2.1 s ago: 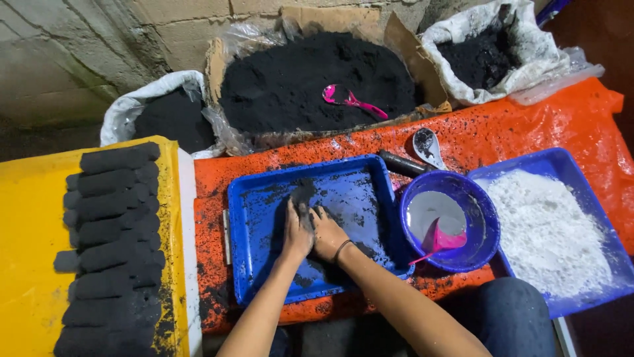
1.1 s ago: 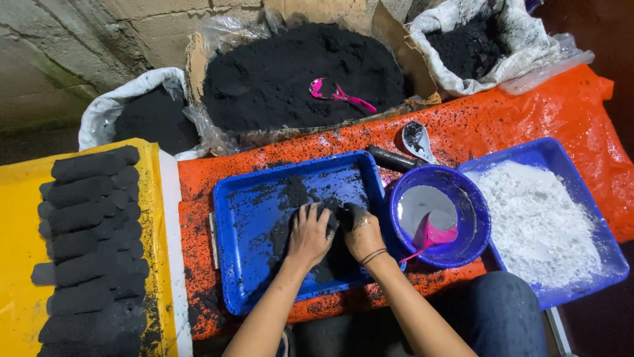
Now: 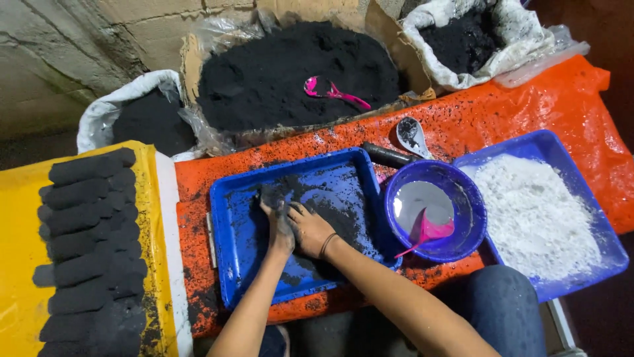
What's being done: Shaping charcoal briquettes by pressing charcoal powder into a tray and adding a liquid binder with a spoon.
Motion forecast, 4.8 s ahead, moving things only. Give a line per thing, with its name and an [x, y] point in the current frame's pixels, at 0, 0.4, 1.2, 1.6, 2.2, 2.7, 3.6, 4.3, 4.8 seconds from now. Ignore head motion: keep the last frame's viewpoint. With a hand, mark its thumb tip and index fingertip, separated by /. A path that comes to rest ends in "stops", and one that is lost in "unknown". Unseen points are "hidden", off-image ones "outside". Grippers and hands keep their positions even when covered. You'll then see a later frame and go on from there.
left hand: [284, 195]/[266, 187] [278, 201]/[259, 195] [270, 200]/[258, 186] [274, 210]/[255, 198] [293, 202]/[288, 190] [290, 208]/[291, 194] [300, 234]/[268, 213] [303, 210]/[291, 194] [300, 215]/[290, 199]
right hand: [288, 242]/[282, 219] [300, 229]/[312, 196] [280, 236]/[272, 203] [284, 212]/[287, 205] [287, 250]/[288, 198] [301, 233]/[297, 218] [314, 260]/[320, 192] [295, 226]/[290, 209] [314, 248]/[317, 201]

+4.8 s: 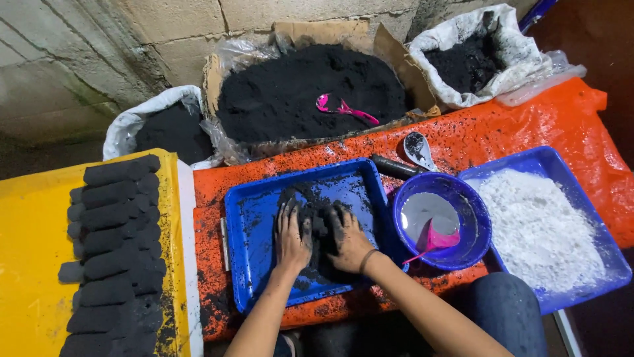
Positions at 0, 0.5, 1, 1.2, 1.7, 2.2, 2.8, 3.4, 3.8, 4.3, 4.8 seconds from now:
damp black charcoal mixture: [319, 234] [339, 233] [317, 221] [314, 225] [308, 232] [305, 242] [303, 238] [307, 235] [307, 230] [319, 226] [308, 242]
left hand: [311, 222]/[301, 208] [335, 235]/[338, 222] [324, 229]/[302, 198] [319, 216]/[295, 193] [307, 230]/[307, 215] [294, 218]/[288, 205] [291, 216]/[288, 204] [290, 207]/[297, 194] [284, 195]/[284, 190] [303, 198]/[297, 191] [289, 193]/[277, 184]
right hand: [323, 254]/[326, 210] [354, 210]/[353, 201] [324, 199]/[326, 181] [306, 201]/[313, 179] [293, 219]/[294, 196] [297, 253]/[292, 227] [305, 235]/[310, 209] [301, 262]/[298, 220] [302, 222]/[300, 214] [309, 241]/[331, 191] [309, 244]/[304, 234]

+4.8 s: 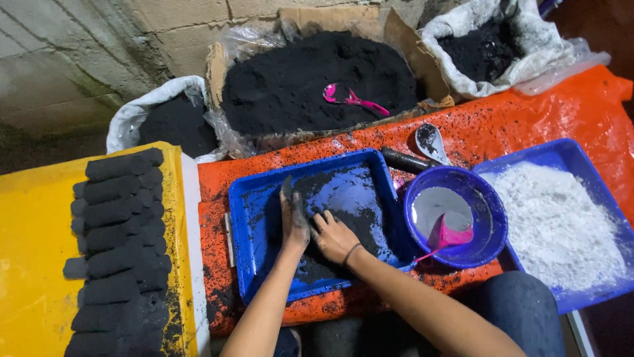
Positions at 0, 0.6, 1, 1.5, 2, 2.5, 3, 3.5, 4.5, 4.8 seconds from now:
damp black charcoal mixture: [317, 236] [320, 235] [317, 231] [320, 232] [324, 227] [323, 231] [338, 226] [346, 225] [325, 229] [336, 232]
left hand: [298, 186]/[286, 176] [299, 203]/[290, 194] [301, 199]/[300, 187] [304, 204]/[299, 193] [310, 209]/[297, 194] [303, 204]/[291, 187] [350, 228]/[342, 199] [343, 236]/[340, 213] [320, 206]/[307, 189] [326, 213]/[310, 194]
right hand: [318, 237]/[312, 228] [326, 225]/[325, 219] [303, 271]/[311, 208] [310, 236]/[308, 225] [317, 258]/[320, 201] [318, 230]/[319, 225] [349, 252]/[344, 223] [355, 225]/[359, 211] [321, 229]/[315, 213] [339, 240]/[348, 215]

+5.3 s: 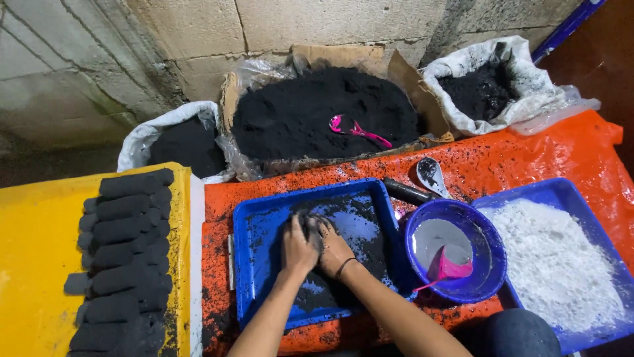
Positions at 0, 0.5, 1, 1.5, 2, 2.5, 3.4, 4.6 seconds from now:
damp black charcoal mixture: [321, 248] [323, 253] [327, 253] [326, 259] [325, 262] [318, 254] [331, 258] [321, 254]
left hand: [314, 223]/[303, 214] [310, 232]/[310, 223] [322, 234]/[307, 209] [323, 252]/[317, 228] [320, 246]/[322, 222] [313, 237]/[300, 214] [314, 243]/[307, 227] [299, 226]/[296, 217]
right hand: [306, 250]/[306, 223] [326, 241]/[332, 235] [324, 223]/[343, 198] [327, 254]/[321, 235] [324, 267]/[319, 240] [309, 262]/[305, 239] [337, 289]/[351, 273] [313, 239]/[312, 233]

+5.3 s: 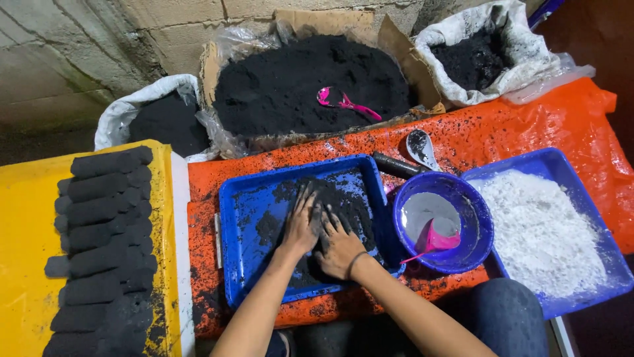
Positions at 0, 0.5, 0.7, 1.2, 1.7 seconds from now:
damp black charcoal mixture: [321, 228] [329, 226] [330, 226] [320, 230] [298, 233]
left hand: [319, 208]/[317, 190] [326, 223]/[329, 195] [327, 224]/[329, 203] [306, 227]/[304, 209] [287, 218]/[282, 203]
right hand: [312, 258]/[311, 229] [341, 247]/[334, 230] [344, 225]/[345, 212] [337, 210]/[345, 196] [295, 287]/[286, 225]

